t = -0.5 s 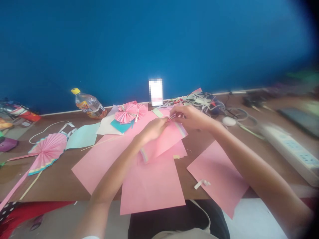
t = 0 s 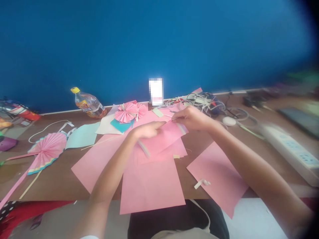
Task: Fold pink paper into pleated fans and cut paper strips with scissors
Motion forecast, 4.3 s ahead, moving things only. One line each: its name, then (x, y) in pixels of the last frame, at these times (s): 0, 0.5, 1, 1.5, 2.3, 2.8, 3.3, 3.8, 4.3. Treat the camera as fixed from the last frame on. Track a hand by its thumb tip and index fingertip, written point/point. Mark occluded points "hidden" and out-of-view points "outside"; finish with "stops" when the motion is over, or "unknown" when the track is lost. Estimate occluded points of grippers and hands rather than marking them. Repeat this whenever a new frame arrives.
left hand: (162, 130)/(167, 126) (167, 125)/(171, 121) (169, 125)/(168, 127) (159, 133)/(169, 128) (160, 134)/(167, 131) (164, 133)/(169, 131) (165, 127)/(170, 123) (169, 118)/(169, 123) (172, 118)/(166, 124)
right hand: (174, 121)/(172, 123) (174, 119)/(167, 120) (172, 119)/(169, 121) (174, 123)/(171, 124) (175, 118)/(169, 118) (174, 117)/(170, 117) (179, 111)/(174, 113) (176, 113)/(170, 115) (172, 114)/(169, 113)

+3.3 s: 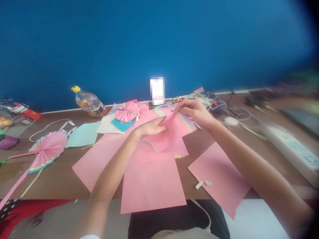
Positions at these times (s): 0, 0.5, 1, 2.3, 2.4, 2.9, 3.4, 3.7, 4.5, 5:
left hand: (166, 127)/(171, 123) (170, 118)/(171, 122) (173, 117)/(167, 123) (173, 118)/(165, 126) (173, 118)/(165, 126) (173, 119)/(165, 127) (174, 121)/(164, 127) (173, 122)/(164, 128) (172, 128)/(164, 129) (174, 123)/(163, 127)
right hand: (180, 110)/(175, 112) (177, 113)/(172, 114) (174, 113)/(170, 112) (174, 114)/(171, 115) (174, 114)/(172, 116) (174, 116)/(171, 114) (176, 116)/(172, 115) (176, 118)/(172, 115) (176, 115)/(175, 113) (177, 116)/(174, 113)

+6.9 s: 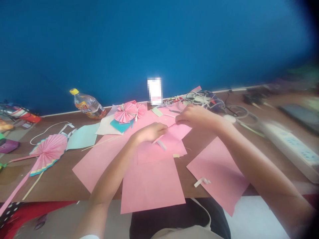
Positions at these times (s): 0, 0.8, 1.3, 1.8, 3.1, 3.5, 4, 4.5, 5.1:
pink paper sheet with pastel striped edges: (172, 135) (174, 136) (176, 137) (176, 137) (179, 136) (182, 136) (186, 138) (185, 139) (179, 135)
left hand: (169, 130)/(160, 134) (169, 132)/(161, 135) (166, 135)/(159, 135) (167, 134)/(160, 136) (169, 128)/(168, 133) (169, 127)/(166, 132) (171, 126)/(164, 133) (167, 131)/(164, 136) (163, 130)/(164, 129)
right hand: (181, 119)/(181, 125) (179, 123)/(178, 128) (181, 122)/(179, 129) (178, 122)/(178, 127) (176, 123)/(178, 129) (176, 124)/(176, 128) (177, 125)/(178, 130) (177, 126)/(176, 131) (178, 123)/(176, 127)

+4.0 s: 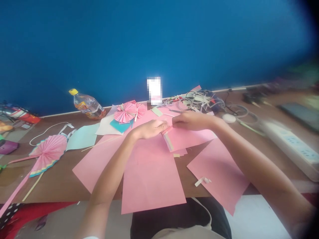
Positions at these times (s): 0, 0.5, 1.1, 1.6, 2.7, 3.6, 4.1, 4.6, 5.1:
pink paper sheet with pastel striped edges: (186, 137) (185, 138) (179, 135) (167, 117) (167, 128) stops
left hand: (171, 125)/(164, 133) (167, 131)/(164, 136) (164, 130)/(165, 128) (153, 112)/(157, 112) (153, 130)/(156, 132) (148, 134)/(150, 133) (148, 134)/(149, 133) (147, 135)/(149, 133) (148, 135)/(149, 131)
right hand: (177, 124)/(178, 130) (177, 125)/(176, 131) (178, 122)/(176, 126) (180, 111)/(176, 114) (187, 133)/(182, 134) (186, 130)/(188, 130) (187, 130)/(188, 131) (189, 131)/(188, 131) (187, 131)/(193, 129)

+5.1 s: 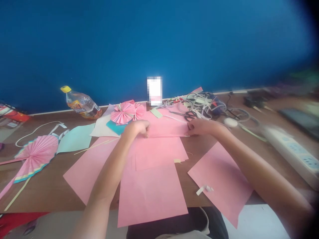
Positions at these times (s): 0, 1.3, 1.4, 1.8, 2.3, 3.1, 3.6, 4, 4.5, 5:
left hand: (146, 138)/(148, 133) (166, 136)/(154, 136) (164, 136)/(154, 135) (156, 138)/(152, 133) (151, 138)/(155, 135) (159, 135)/(160, 136) (160, 117)/(158, 122) (167, 126)/(160, 131) (164, 128)/(165, 129) (150, 125)/(160, 122)
right hand: (187, 134)/(194, 132) (172, 134)/(181, 136) (174, 135)/(183, 135) (182, 136)/(185, 133) (184, 136)/(183, 135) (177, 133)/(180, 136) (181, 118)/(181, 123) (177, 123)/(182, 127) (181, 125)/(177, 127) (184, 120)/(181, 123)

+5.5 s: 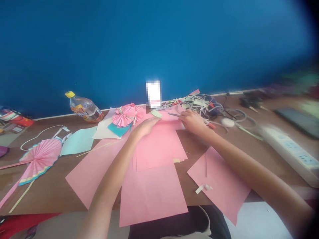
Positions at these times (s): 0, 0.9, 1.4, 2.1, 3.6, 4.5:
pink paper sheet with pastel striped edges: (166, 125) (168, 125) (168, 125) (168, 126) (169, 128) (171, 131)
left hand: (149, 125)/(161, 119) (162, 123)/(164, 122) (163, 122)/(164, 122) (162, 122)/(164, 121) (168, 125)/(165, 126) (168, 127)/(165, 128)
right hand: (184, 120)/(181, 122) (185, 123)/(181, 124) (184, 124)/(178, 124) (182, 123)/(174, 123) (178, 125)/(172, 121) (177, 123)/(173, 125)

